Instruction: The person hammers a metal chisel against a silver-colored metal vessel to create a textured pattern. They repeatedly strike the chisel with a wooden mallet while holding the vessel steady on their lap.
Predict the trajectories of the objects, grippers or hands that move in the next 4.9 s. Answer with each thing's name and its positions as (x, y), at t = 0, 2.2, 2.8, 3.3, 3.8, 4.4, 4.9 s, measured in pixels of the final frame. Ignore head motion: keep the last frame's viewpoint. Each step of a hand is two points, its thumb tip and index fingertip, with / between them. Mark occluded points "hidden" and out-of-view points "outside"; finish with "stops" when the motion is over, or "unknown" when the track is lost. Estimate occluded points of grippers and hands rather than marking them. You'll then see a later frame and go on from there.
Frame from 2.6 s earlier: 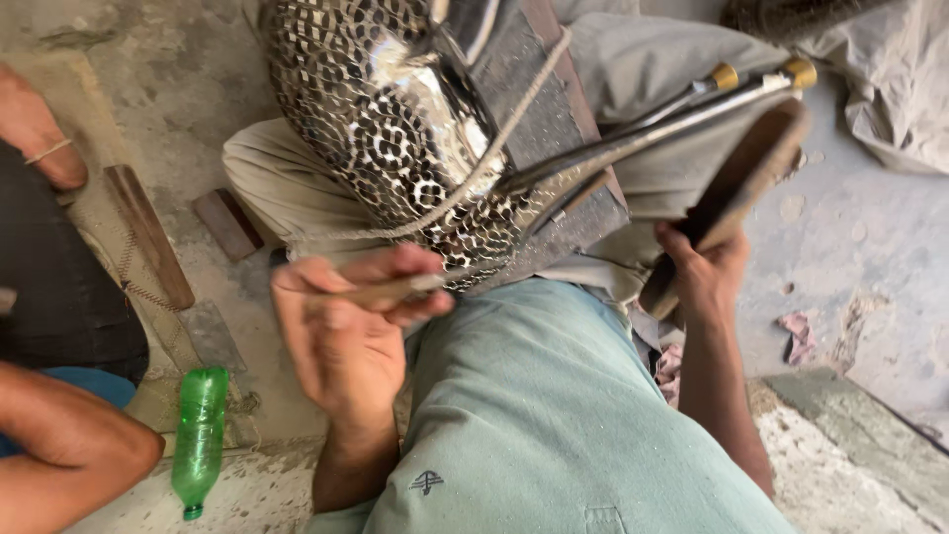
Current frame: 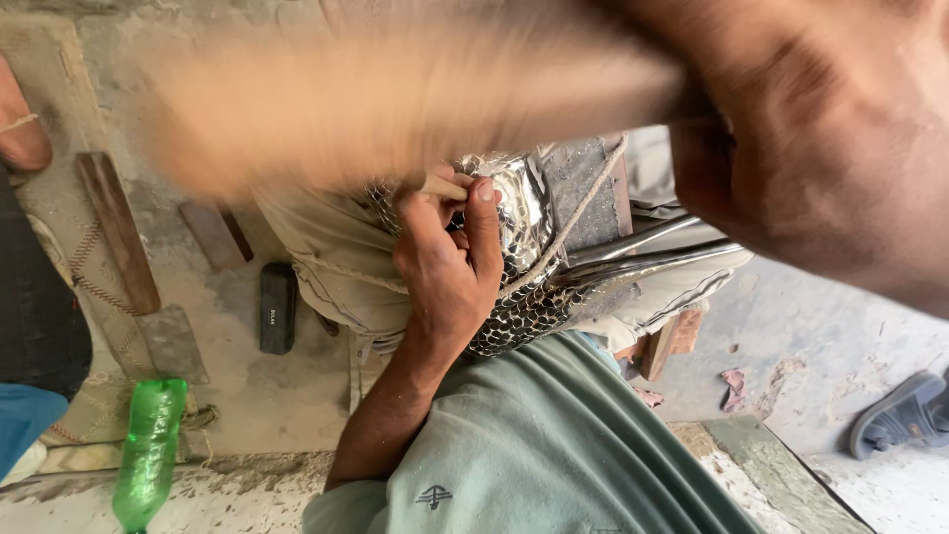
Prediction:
flat wooden mallet: hidden (378, 89) (507, 120) (488, 126) (405, 123) (444, 119) (453, 166)
small metal chisel: (446, 188) (455, 198) (461, 199) (465, 199) (465, 200) (466, 201) hidden
left hand: (487, 192)/(460, 191) (494, 202)/(465, 198) (498, 199)/(468, 189) (498, 201)/(471, 186) (495, 209)/(480, 199) stops

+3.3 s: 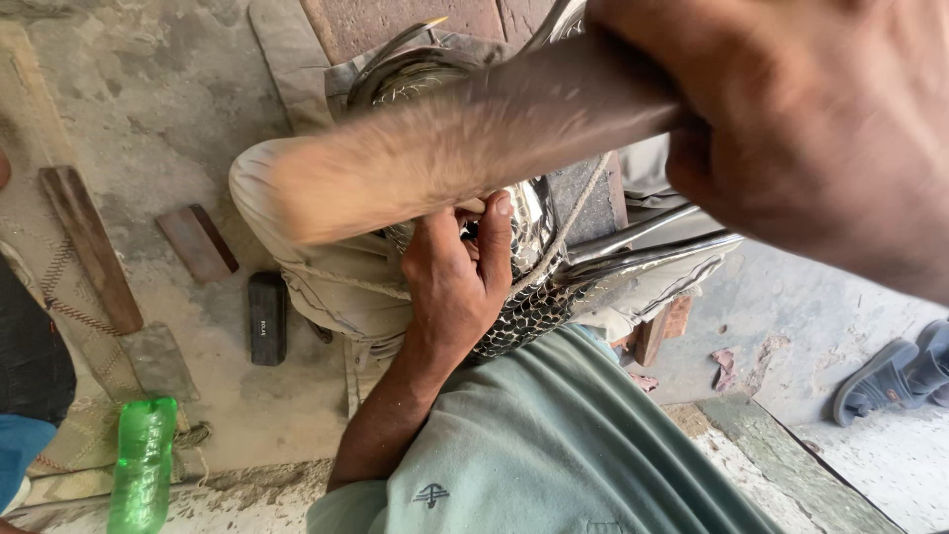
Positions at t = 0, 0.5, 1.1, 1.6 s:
flat wooden mallet: (497, 133) (412, 134) (449, 127) (462, 174)
right hand: (658, 92)/(612, 41) (652, 113)/(628, 57) (662, 106)/(643, 55) (656, 117)/(625, 56)

